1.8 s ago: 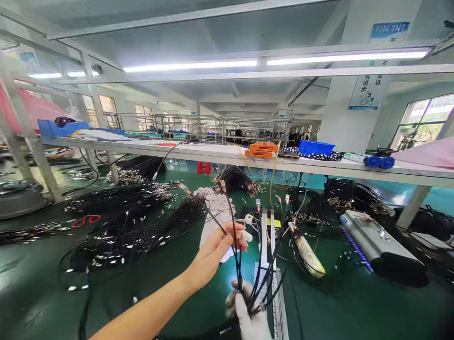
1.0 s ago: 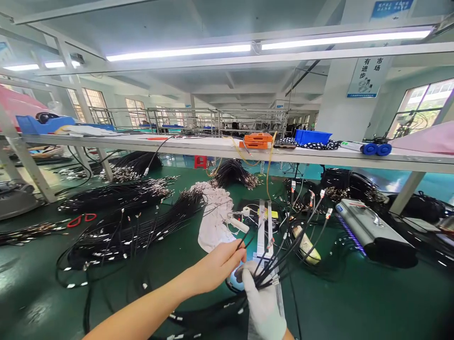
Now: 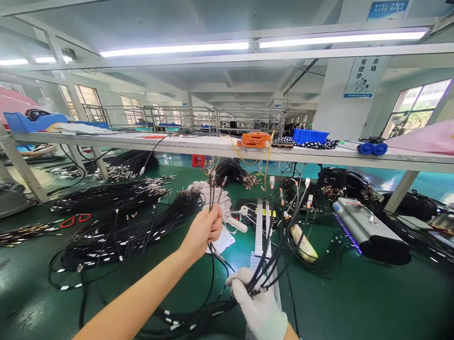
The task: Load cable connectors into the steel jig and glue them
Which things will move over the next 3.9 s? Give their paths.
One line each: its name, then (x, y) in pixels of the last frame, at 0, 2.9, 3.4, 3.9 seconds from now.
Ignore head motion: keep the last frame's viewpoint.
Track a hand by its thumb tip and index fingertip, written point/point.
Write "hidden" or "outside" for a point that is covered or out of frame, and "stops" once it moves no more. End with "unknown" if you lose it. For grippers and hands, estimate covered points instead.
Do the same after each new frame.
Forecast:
bundle of black cables with metal connectors: (213, 308) (202, 325) (191, 331) outside
left hand: (223, 202)/(221, 215) (156, 265)/(170, 268) (152, 226)/(149, 231) (195, 245)/(191, 243)

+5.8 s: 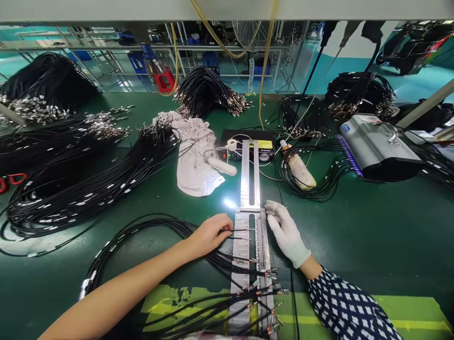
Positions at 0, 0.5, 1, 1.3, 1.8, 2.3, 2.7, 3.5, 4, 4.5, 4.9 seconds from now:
bundle of black cables with metal connectors: (108, 250) (120, 237) (119, 239) (115, 245) (105, 255) (109, 251) (110, 247) (112, 247) (106, 253) (103, 255) (108, 253)
left hand: (233, 231)/(233, 233) (236, 220)/(241, 224) (230, 220)/(241, 222) (225, 226)/(240, 221) (228, 237)/(234, 231) (230, 232)/(235, 232) (234, 226)/(238, 225) (236, 227)/(242, 227) (230, 237)/(240, 229) (227, 253)/(227, 254) (245, 231)/(247, 232)
right hand: (270, 215)/(265, 208) (269, 215)/(264, 208) (267, 217)/(263, 209) (265, 217)/(261, 210) (269, 227)/(266, 217) (269, 225)/(266, 213) (269, 226)/(265, 214) (268, 226)/(264, 216) (268, 228)/(265, 217) (269, 233)/(266, 220) (269, 232)/(265, 220)

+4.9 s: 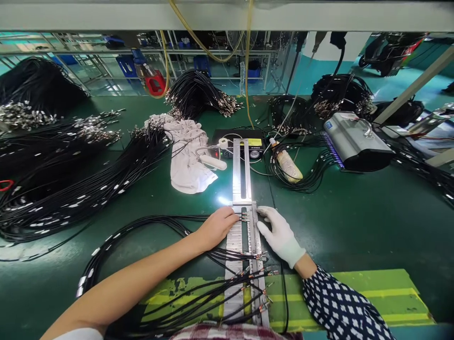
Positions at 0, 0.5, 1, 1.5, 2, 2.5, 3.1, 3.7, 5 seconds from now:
bundle of black cables with metal connectors: (104, 246) (107, 242) (101, 250) (102, 246) (109, 241) (101, 248) (92, 258) (98, 252) (105, 244)
left hand: (237, 221)/(239, 223) (234, 222)/(240, 223) (227, 247)/(226, 246) (228, 229)/(234, 229) (230, 224)/(236, 225) (224, 247)/(226, 238) (199, 264)/(192, 267) (221, 221)/(223, 221) (219, 219)/(233, 218)

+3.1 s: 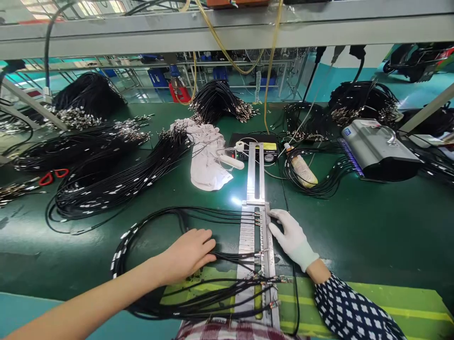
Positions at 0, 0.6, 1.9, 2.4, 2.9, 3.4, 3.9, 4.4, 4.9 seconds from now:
bundle of black cables with metal connectors: (130, 235) (133, 231) (139, 226) (134, 228) (138, 226) (139, 225) (136, 230) (137, 227) (138, 226)
left hand: (215, 255)/(208, 257) (235, 218)/(236, 218) (233, 216)/(246, 217) (237, 209)/(241, 208) (239, 209)/(244, 212) (234, 211)/(246, 213) (242, 251)/(241, 247) (235, 226)/(241, 225) (233, 226)/(242, 226)

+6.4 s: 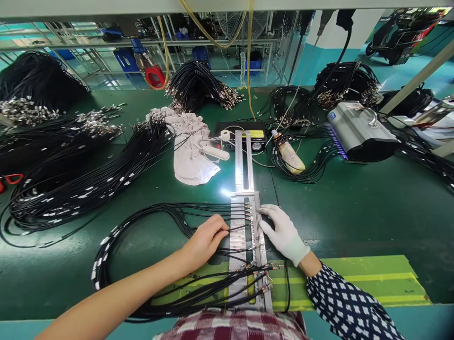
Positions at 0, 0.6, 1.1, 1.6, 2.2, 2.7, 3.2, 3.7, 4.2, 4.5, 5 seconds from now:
bundle of black cables with metal connectors: (113, 234) (115, 233) (118, 230) (120, 229) (114, 235) (119, 231) (124, 227) (128, 225) (126, 226) (121, 231) (120, 233)
left hand: (226, 229)/(228, 234) (219, 222)/(233, 221) (221, 224)/(234, 223) (221, 230)/(232, 223) (220, 249)/(222, 253) (228, 238)/(230, 242) (233, 227)/(240, 228) (235, 227)/(241, 227) (230, 233)/(239, 228) (239, 231)/(247, 227) (225, 232)/(232, 232)

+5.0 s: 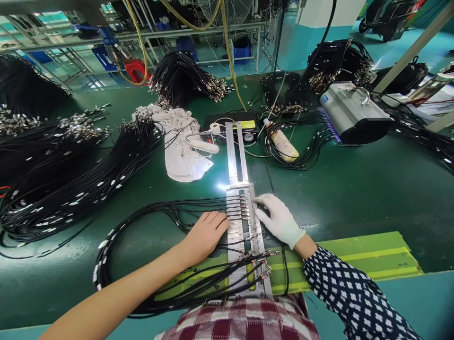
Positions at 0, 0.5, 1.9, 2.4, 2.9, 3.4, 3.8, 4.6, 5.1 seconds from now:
bundle of black cables with metal connectors: (113, 234) (108, 233) (114, 222) (110, 227) stops
left hand: (221, 225)/(229, 224) (217, 216)/(222, 219) (237, 228)/(250, 225) (246, 229)/(240, 239) (241, 228)/(244, 232) (242, 229)/(246, 225) (241, 226)/(244, 223) (242, 230)/(247, 221) (243, 231)/(240, 236)
right hand: (258, 209)/(253, 203) (258, 208)/(253, 202) (254, 213)/(251, 230) (245, 225)/(253, 239) (248, 221)/(254, 236) (249, 219)/(252, 234) (249, 217)/(255, 233) (249, 221)/(252, 236) (245, 230)/(250, 241)

